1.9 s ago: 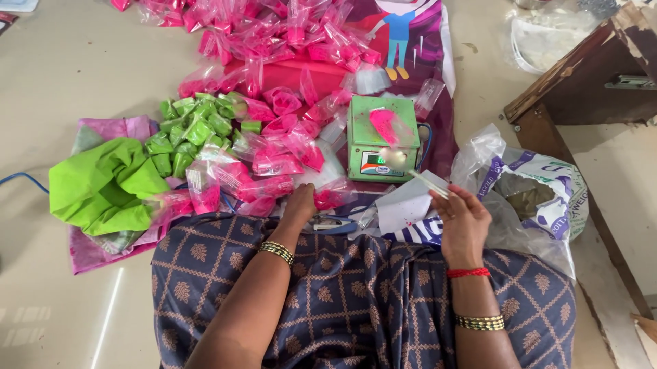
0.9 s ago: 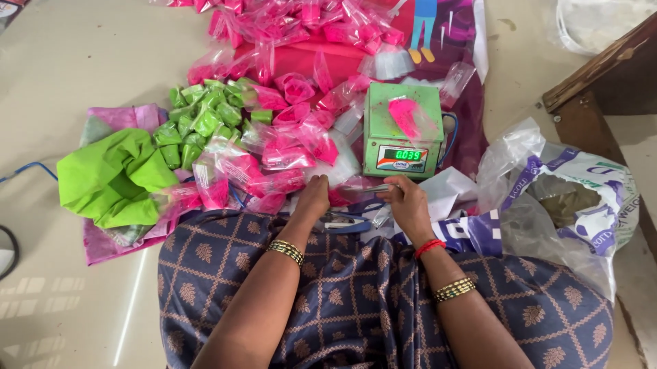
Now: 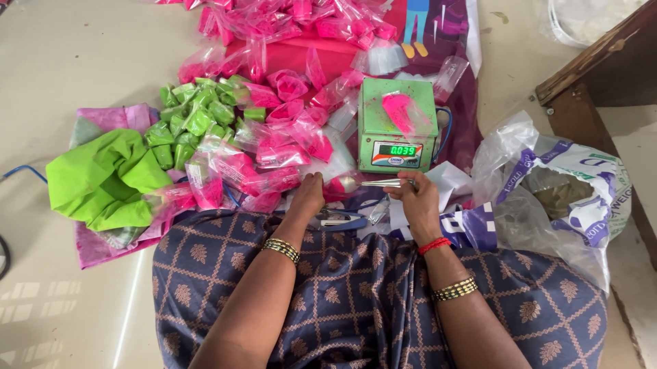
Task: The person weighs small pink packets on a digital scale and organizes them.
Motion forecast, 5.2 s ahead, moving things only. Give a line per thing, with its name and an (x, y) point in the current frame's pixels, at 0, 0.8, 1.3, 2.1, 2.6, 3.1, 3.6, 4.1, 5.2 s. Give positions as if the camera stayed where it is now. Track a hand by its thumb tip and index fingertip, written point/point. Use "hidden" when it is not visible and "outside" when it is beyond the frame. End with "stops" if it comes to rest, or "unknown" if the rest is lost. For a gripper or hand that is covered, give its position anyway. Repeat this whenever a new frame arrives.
metal spoon: (376, 182) (378, 186) (401, 187) (451, 150) (447, 139) (450, 140) (453, 138) (456, 139) (458, 146)
right hand: (403, 178)/(397, 176) (406, 184)/(400, 181) (432, 187)/(427, 185) (480, 163)/(477, 157) (465, 154)/(465, 146) (465, 158)/(465, 147) (472, 158)/(471, 148) (474, 159)/(473, 149) (482, 169)/(481, 162)

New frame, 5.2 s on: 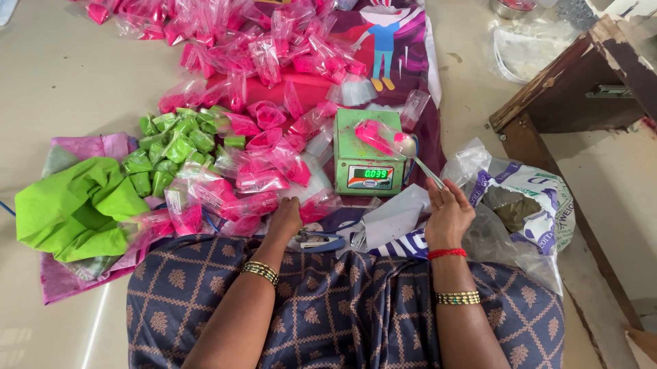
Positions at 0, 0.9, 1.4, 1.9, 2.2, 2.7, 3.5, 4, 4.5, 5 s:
metal spoon: (424, 167) (427, 173) (422, 166) (408, 153) (410, 157) (424, 175) (340, 205) (340, 215) (350, 209) (348, 208)
left hand: (295, 219)/(295, 203) (294, 220)/(294, 205) (294, 218)/(295, 205) (292, 220)/(293, 205) (292, 220)/(294, 207) (291, 219)/(294, 207) (290, 218)/(297, 205) (291, 220)/(300, 204) (368, 169)/(393, 154) (378, 124)/(375, 122)
right hand: (446, 188)/(444, 181) (460, 196)/(456, 189) (445, 184)/(443, 176) (422, 170)/(420, 157) (427, 174)/(427, 164) (462, 192)/(458, 184) (355, 200)/(351, 194) (357, 213)/(355, 209) (358, 213)/(360, 208) (359, 212)/(360, 207)

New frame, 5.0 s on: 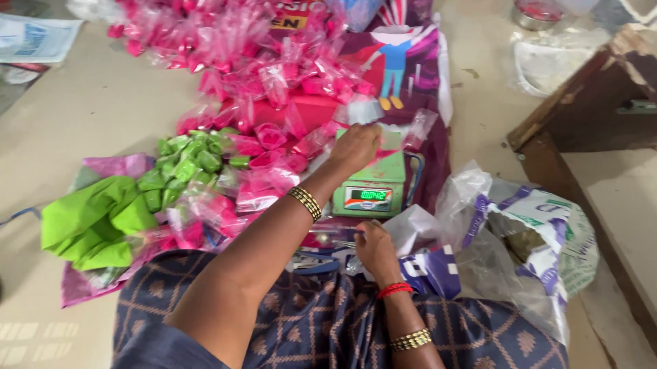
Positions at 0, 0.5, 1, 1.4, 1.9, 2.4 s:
metal spoon: (343, 230) (339, 238) (345, 239) (342, 233) (357, 246) (357, 246)
clear packet of pink powder: (378, 150) (254, 139) (134, 115) (166, 142) (158, 158) (158, 158)
left hand: (379, 140)/(376, 138) (253, 136)/(253, 134) (129, 109)/(128, 110) (163, 149)/(164, 145) (332, 172)/(353, 159) (421, 187)/(465, 192)
right hand: (357, 233)/(359, 227) (362, 236)/(362, 230) (367, 240)/(368, 233) (361, 239)/(361, 233) (423, 200)/(401, 189) (461, 215)/(471, 185)

